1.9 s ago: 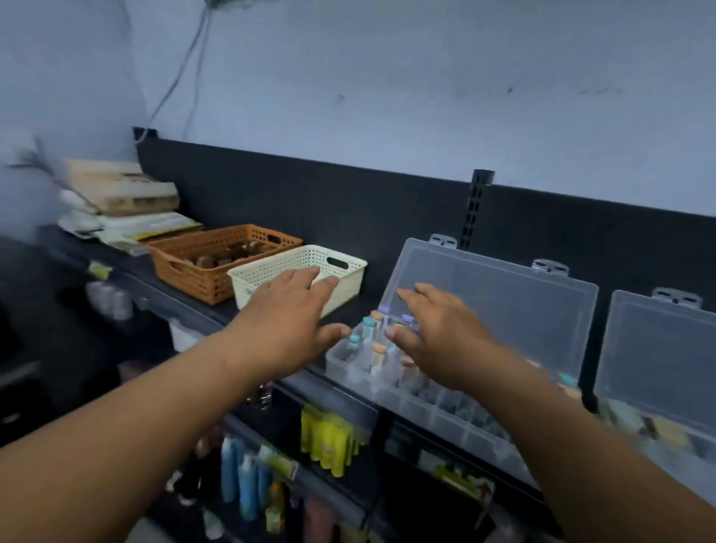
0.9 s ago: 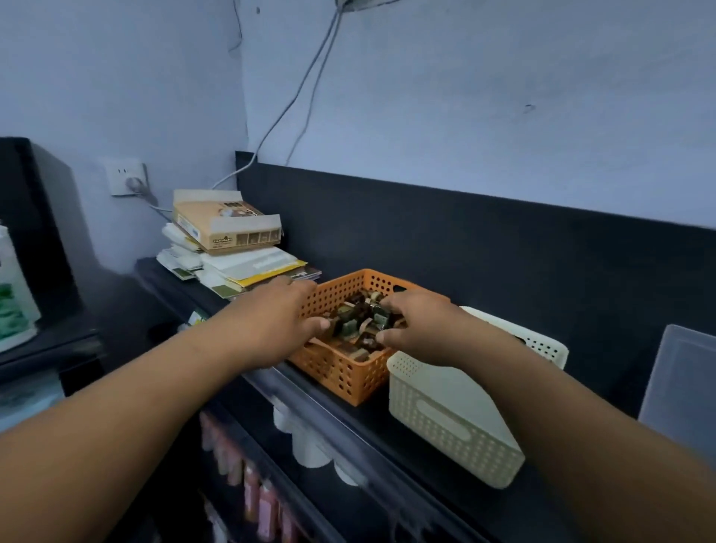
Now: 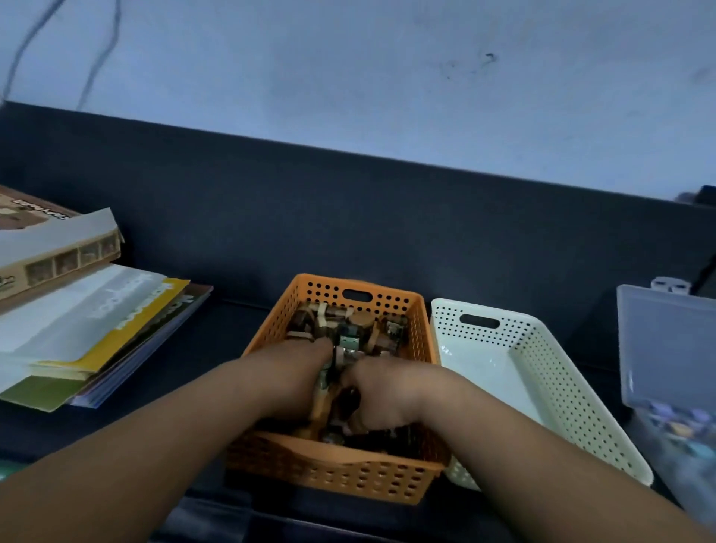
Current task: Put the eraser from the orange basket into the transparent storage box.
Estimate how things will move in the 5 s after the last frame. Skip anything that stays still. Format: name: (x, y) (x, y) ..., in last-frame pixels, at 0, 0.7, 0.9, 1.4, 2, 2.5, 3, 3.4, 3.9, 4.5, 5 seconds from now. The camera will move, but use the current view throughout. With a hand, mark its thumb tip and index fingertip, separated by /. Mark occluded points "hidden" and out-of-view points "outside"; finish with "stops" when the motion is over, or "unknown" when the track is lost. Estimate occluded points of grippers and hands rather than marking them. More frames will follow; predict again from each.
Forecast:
tan eraser in clear case: hidden (341, 352) (433, 341) outside outside outside outside outside outside hidden hidden
tan eraser in clear case: hidden (375, 359) (477, 341) outside outside outside outside outside outside hidden hidden
left hand: (327, 403)/(339, 366) (353, 367)/(363, 358) (447, 357)/(445, 340) outside outside outside outside outside outside outside outside
right hand: (343, 426)/(339, 402) (375, 387)/(366, 365) (471, 358)/(464, 328) outside outside outside outside outside outside outside outside

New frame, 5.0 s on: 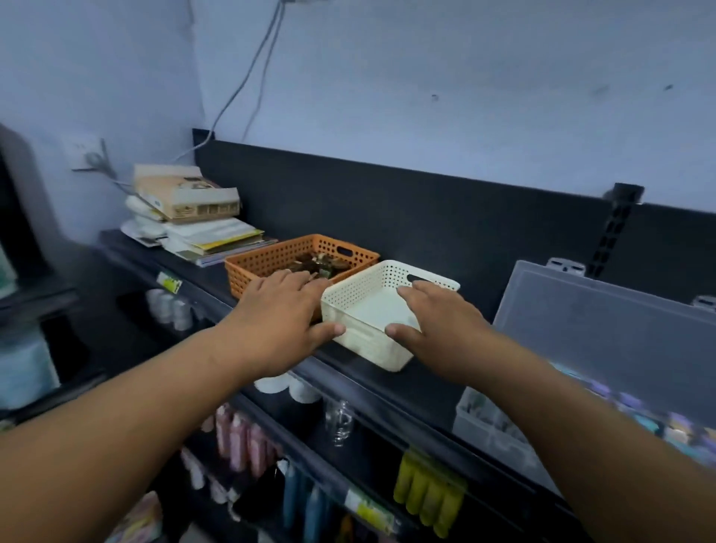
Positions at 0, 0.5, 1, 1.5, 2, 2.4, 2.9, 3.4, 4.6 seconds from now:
green eraser in clear case: hidden hidden hidden (298, 268) (303, 237) (349, 260) (604, 452) outside outside
brown eraser in clear case: hidden hidden hidden (287, 263) (286, 219) (331, 244) outside outside outside
left hand: (349, 319)/(334, 267) (280, 263)/(275, 233) (287, 266)/(299, 259) (294, 279)/(309, 272) (303, 251)/(315, 232) (348, 284)/(366, 261) (632, 491)/(636, 458) outside outside
right hand: (382, 321)/(396, 279) (317, 267)/(326, 240) (296, 279)/(302, 264) (300, 289)/(305, 275) (312, 248)/(325, 235) (354, 274)/(388, 268) outside outside outside

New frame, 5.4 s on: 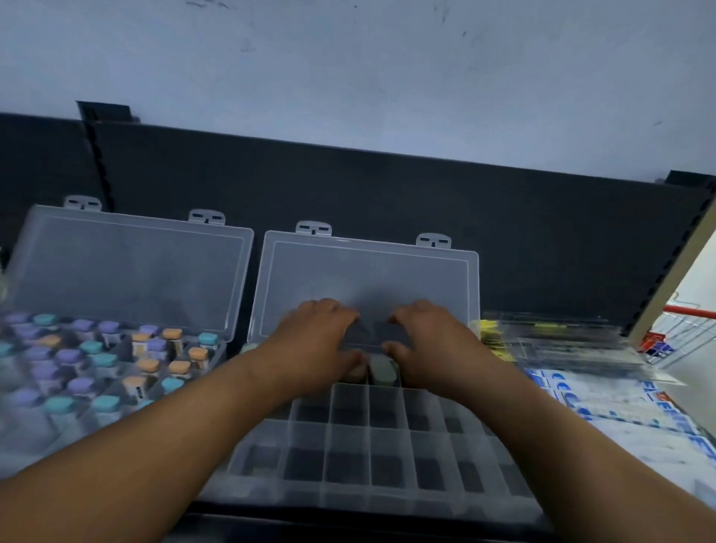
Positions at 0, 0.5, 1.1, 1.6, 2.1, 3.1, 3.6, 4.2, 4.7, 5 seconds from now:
brown eraser in clear case: hidden hidden hidden hidden hidden outside outside outside (2, 395) (247, 338)
brown eraser in clear case: hidden hidden hidden hidden hidden outside outside outside (39, 499) (351, 439)
left hand: (370, 352)/(365, 321) outside outside outside outside outside outside outside outside/(51, 353) (248, 361)/(277, 316)
right hand: (379, 343)/(386, 318) (14, 349)/(58, 279) outside outside outside outside outside outside (19, 540)/(66, 448) (345, 464)/(377, 400)

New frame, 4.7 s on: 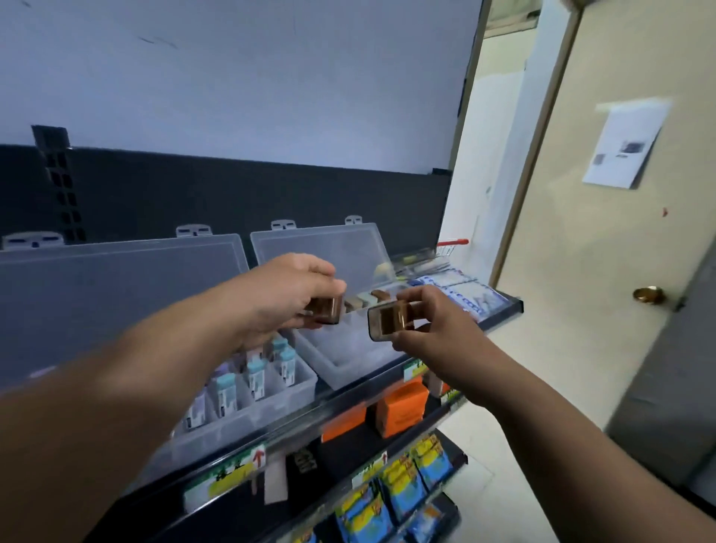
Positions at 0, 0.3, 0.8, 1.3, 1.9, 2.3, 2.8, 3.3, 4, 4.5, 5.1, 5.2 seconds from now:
brown eraser in clear case: (326, 308) (379, 262) (405, 260) (401, 275) (399, 286) hidden hidden hidden hidden hidden hidden hidden
brown eraser in clear case: (388, 320) (429, 287) (428, 262) (413, 272) (409, 283) hidden hidden hidden hidden hidden hidden hidden
left hand: (342, 286)/(345, 278) (391, 269)/(386, 250) (408, 269)/(403, 252) (406, 286)/(399, 277) (402, 292)/(389, 285) (376, 276)/(356, 254) (187, 395)/(83, 342) unknown
right hand: (391, 335)/(391, 297) (432, 295)/(433, 268) (426, 268)/(420, 250) (411, 282)/(407, 277) (409, 292)/(399, 282) (381, 277)/(364, 254) (217, 379)/(173, 310) outside unknown

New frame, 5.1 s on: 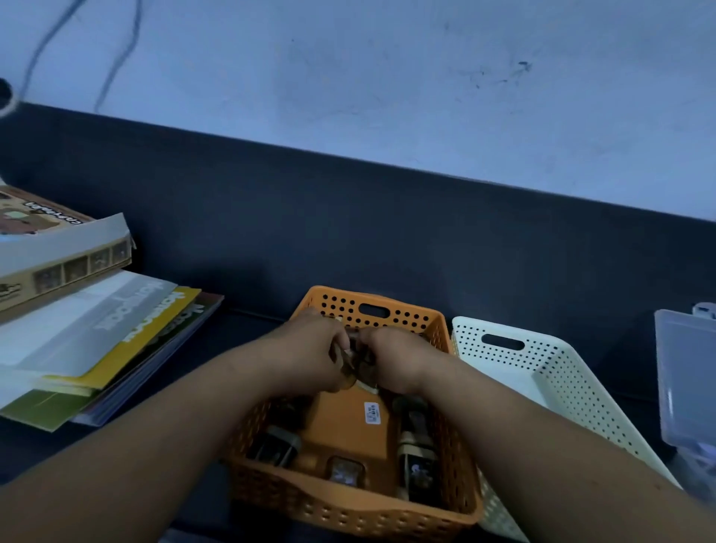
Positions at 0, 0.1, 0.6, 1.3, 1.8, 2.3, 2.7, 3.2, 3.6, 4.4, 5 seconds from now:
tan eraser in clear case: (342, 356) (336, 347) (468, 322) outside outside outside outside outside outside outside outside
green eraser in clear case: (364, 360) (362, 356) (504, 325) outside outside outside outside outside outside outside outside
left hand: (346, 382)/(358, 352) (345, 371)/(355, 343) (483, 346)/(476, 303) outside outside outside outside outside outside outside outside
right hand: (364, 368)/(351, 348) (367, 358)/(356, 339) (516, 347)/(516, 324) outside outside outside outside outside outside outside outside

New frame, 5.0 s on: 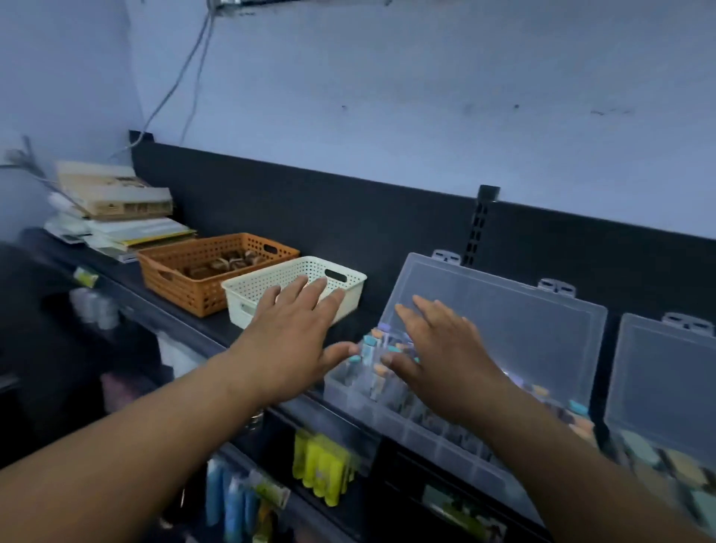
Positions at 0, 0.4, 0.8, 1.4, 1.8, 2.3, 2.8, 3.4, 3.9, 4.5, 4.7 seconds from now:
beige eraser in clear case: hidden hidden hidden hidden hidden hidden (238, 247) (264, 233) (366, 354) (696, 416) outside
tan eraser in clear case: hidden hidden hidden hidden hidden hidden (253, 238) (284, 246) (403, 414) outside outside
left hand: (368, 340)/(346, 279) (183, 291)/(184, 242) (157, 246)/(156, 210) (212, 243)/(218, 226) (220, 248)/(236, 234) (231, 264)/(239, 266) (233, 253)/(248, 244) (267, 238)/(279, 229) (366, 384)/(386, 347) (699, 432)/outside outside
right hand: (379, 346)/(395, 296) (210, 302)/(241, 262) (197, 253)/(219, 225) (230, 249)/(245, 230) (235, 267)/(245, 254) (242, 266)/(253, 259) (251, 243)/(255, 236) (289, 231)/(292, 232) (423, 385)/(413, 388) outside outside

